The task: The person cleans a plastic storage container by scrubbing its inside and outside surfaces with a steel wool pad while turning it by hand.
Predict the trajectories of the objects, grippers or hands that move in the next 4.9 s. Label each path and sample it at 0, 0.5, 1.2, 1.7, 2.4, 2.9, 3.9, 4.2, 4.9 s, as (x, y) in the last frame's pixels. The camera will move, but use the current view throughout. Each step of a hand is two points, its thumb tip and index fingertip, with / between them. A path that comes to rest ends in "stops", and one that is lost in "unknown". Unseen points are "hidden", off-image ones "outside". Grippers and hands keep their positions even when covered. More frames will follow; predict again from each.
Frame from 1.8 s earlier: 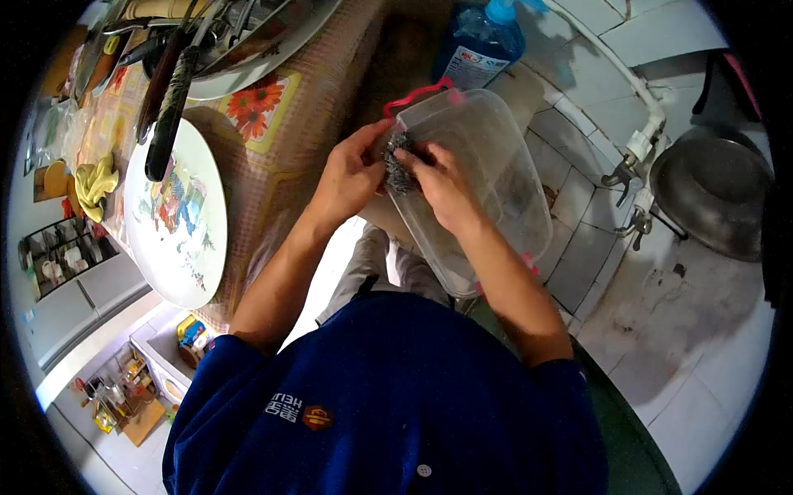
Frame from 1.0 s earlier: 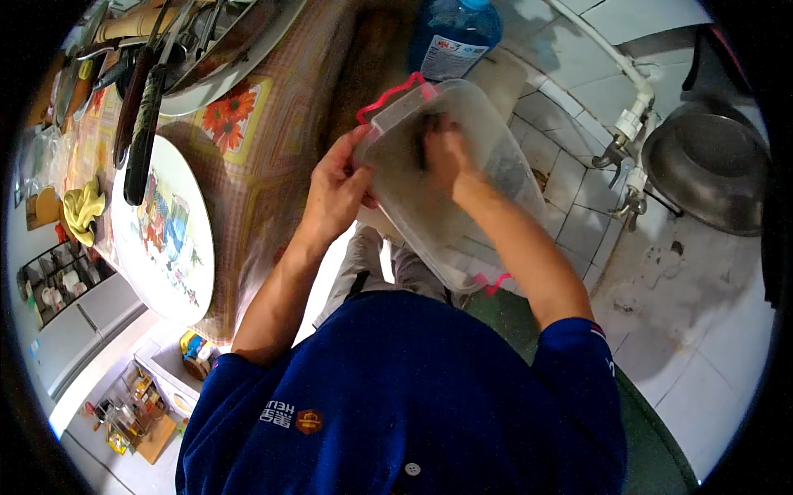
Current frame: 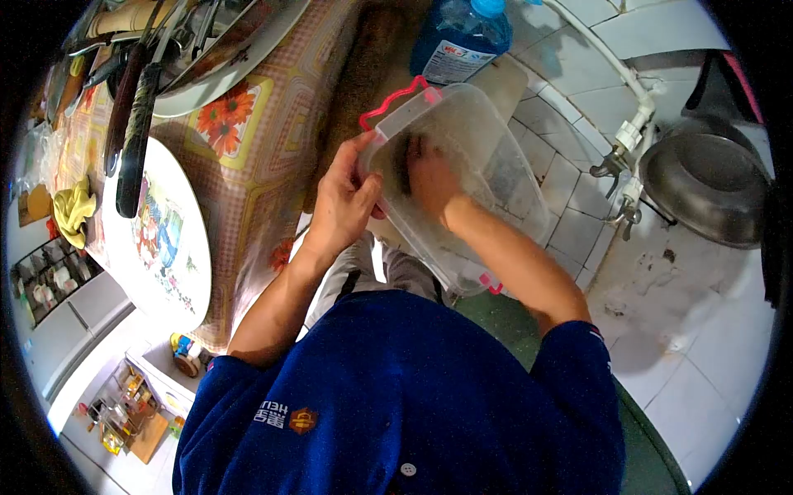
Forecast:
clear plastic container with pink handles: (455, 187) (451, 185) (454, 186) (456, 186) (456, 191) (456, 197) (466, 201) (460, 205) (456, 211)
steel wool pad: (406, 161) (419, 141) (392, 173) (406, 155) (409, 166) (392, 179) (393, 152) (387, 155) (380, 162)
left hand: (378, 176)/(373, 138) (379, 176)/(372, 138) (379, 176)/(371, 141) (373, 180)/(370, 144) (378, 191)/(365, 150) (372, 231)/(354, 199) (381, 170)/(374, 138) (371, 172)/(364, 142) (371, 196)/(361, 170)
right hand: (417, 157)/(422, 140) (429, 152)/(431, 140) (387, 169)/(385, 153) (412, 157)/(405, 137) (407, 182)/(392, 156) (401, 185)/(386, 163) (391, 144)/(382, 139) (386, 146)/(373, 143) (383, 160)/(367, 164)

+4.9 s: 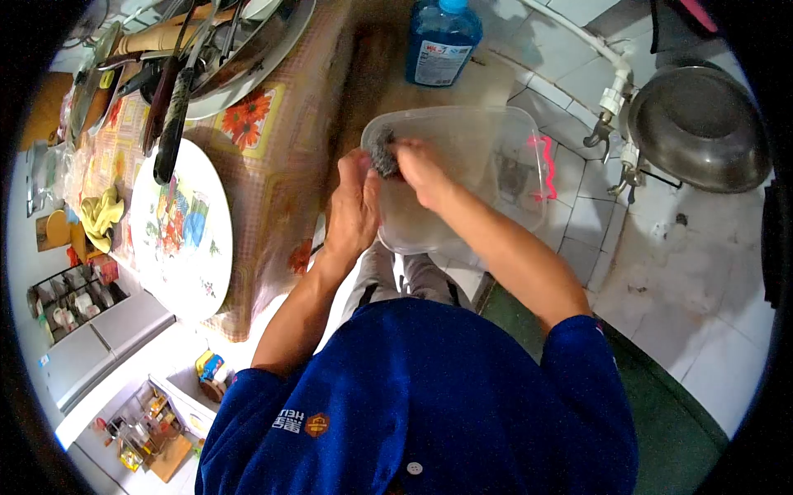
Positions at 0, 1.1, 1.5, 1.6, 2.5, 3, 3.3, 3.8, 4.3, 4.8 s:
clear plastic container with pink handles: (454, 181) (456, 161) (457, 156) (458, 156) (453, 157) stops
steel wool pad: (383, 152) (386, 153) (422, 139) (383, 162) (448, 178) (446, 182) (463, 147) (452, 179) (422, 177) (410, 151)
left hand: (374, 173)/(365, 154) (386, 188)/(363, 165) (389, 194)/(363, 175) stops
right hand: (385, 149)/(373, 155) (406, 139)/(393, 135) (428, 123)/(419, 118) (391, 159)/(388, 159) (465, 175)/(463, 158) (457, 189)/(462, 188) (462, 151)/(468, 148) (460, 183)/(462, 175) (429, 175)/(432, 172) (427, 157)/(436, 154)

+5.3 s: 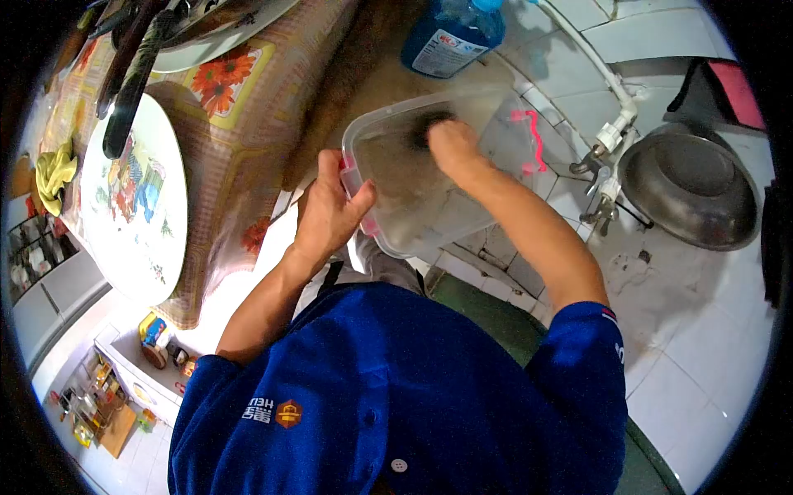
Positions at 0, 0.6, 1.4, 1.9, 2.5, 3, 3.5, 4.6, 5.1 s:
steel wool pad: (429, 130) (425, 136) (401, 132) (370, 158) (431, 179) (439, 141) (388, 186) (396, 152) (386, 177)
right hand: (427, 146)/(436, 146) (425, 158)/(431, 140) (401, 156)/(413, 127) (379, 182)/(364, 152) (420, 192)/(449, 179) (446, 160)/(448, 151) (382, 208)/(382, 201) (397, 149)/(399, 148) (391, 189)/(386, 168)

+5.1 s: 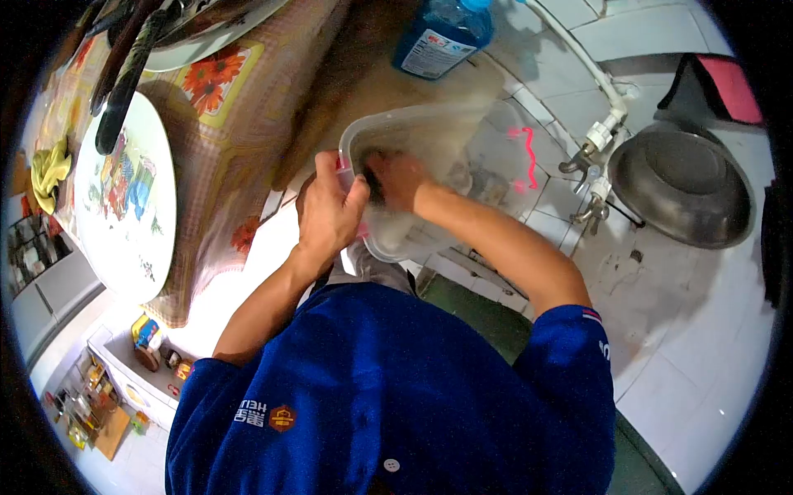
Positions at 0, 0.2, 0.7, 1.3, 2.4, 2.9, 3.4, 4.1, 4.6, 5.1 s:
clear plastic container with pink handles: (435, 177) (435, 176) (439, 181) (446, 182) (490, 233) (530, 262) (534, 253) (537, 240) stops
steel wool pad: (374, 177) (434, 136) (448, 202) (550, 214) (534, 280) (554, 292) (574, 275) (557, 237) (555, 225) (528, 253)
left hand: (361, 182)/(338, 162) (361, 180)/(338, 159) (358, 178)/(337, 158) (364, 181)/(349, 161) (437, 221)/(442, 171) (495, 276)/(503, 244) (488, 268)/(492, 261) (516, 254)/(510, 250) (515, 252)/(508, 253) (508, 246)/(501, 246)
right hand: (379, 188)/(375, 168) (438, 158)/(431, 142) (456, 203)/(453, 201) (552, 225)/(554, 215) (534, 276)/(543, 258) (553, 291)/(559, 282) (580, 271)/(577, 269) (549, 236)/(558, 232) (547, 227)/(555, 221) (510, 260)/(536, 250)

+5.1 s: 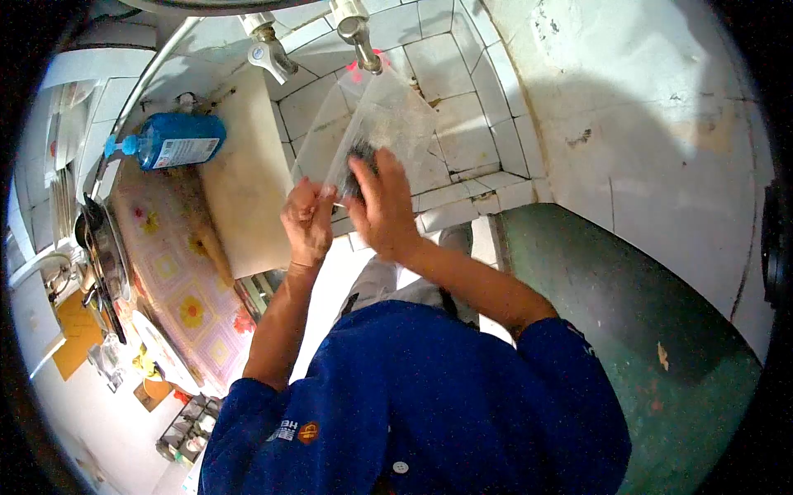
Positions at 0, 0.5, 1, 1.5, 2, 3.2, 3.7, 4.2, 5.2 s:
clear plastic container with pink handles: (368, 136) (372, 152) (372, 149) (366, 144) (379, 142) (358, 136) (365, 136) (372, 132) (374, 128)
steel wool pad: (359, 170) (445, 112) (442, 98) (424, 155) (445, 125) (424, 172) (437, 141) (452, 117) (445, 113)
left hand: (329, 190)/(326, 196) (331, 200)/(330, 206) (319, 195)/(323, 201) (327, 186)/(328, 195) (335, 188)/(336, 194) (394, 167)/(393, 163) (431, 196)/(424, 177) (363, 213)/(373, 206) (402, 182)/(392, 179)
right hand: (349, 197)/(357, 158) (437, 114)/(444, 105) (433, 100)/(438, 92) (415, 156)/(431, 143) (441, 110)/(445, 112) (400, 182)/(425, 164) (420, 150)/(431, 134) (436, 129)/(435, 115) (440, 130)/(446, 115)

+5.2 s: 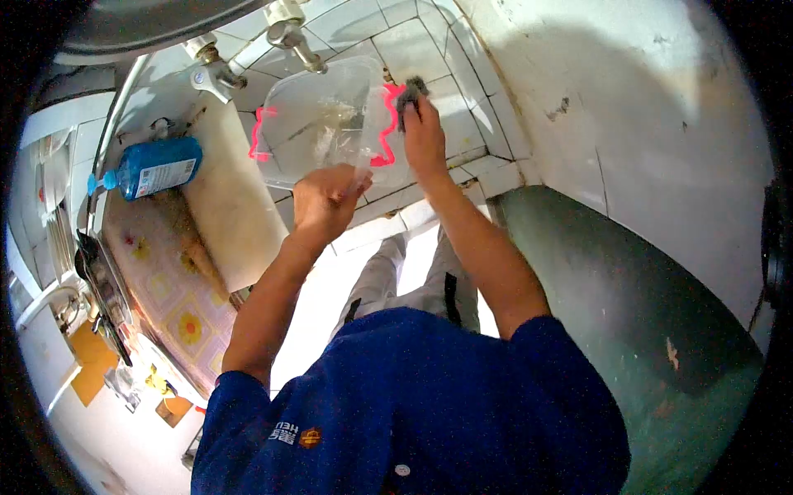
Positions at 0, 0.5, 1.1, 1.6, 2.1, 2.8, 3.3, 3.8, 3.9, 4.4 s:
clear plastic container with pink handles: (332, 129) (339, 127) (346, 129) (340, 132) (332, 122) (333, 119) (344, 125) (345, 143) (343, 142) (332, 150)
steel wool pad: (410, 101) (408, 128) (420, 153) (399, 94) (410, 170) (405, 176) (436, 150) (441, 132) (444, 133) (360, 124)
left hand: (368, 182)/(359, 180) (364, 178)/(361, 171) (355, 178)/(351, 175) (350, 187)/(350, 180) (355, 168)/(350, 161) (384, 184)/(380, 175) (371, 185)/(370, 156) (285, 172)/(279, 167) (281, 173)/(273, 168) (276, 179)/(265, 172)
right hand: (406, 120)/(412, 103) (402, 142)/(412, 125) (422, 143)/(419, 142) (398, 102)/(395, 95) (424, 153)/(418, 155) (395, 160)/(406, 156) (417, 148)/(426, 137) (429, 135)/(437, 123) (426, 128)/(437, 119) (365, 145)/(361, 119)

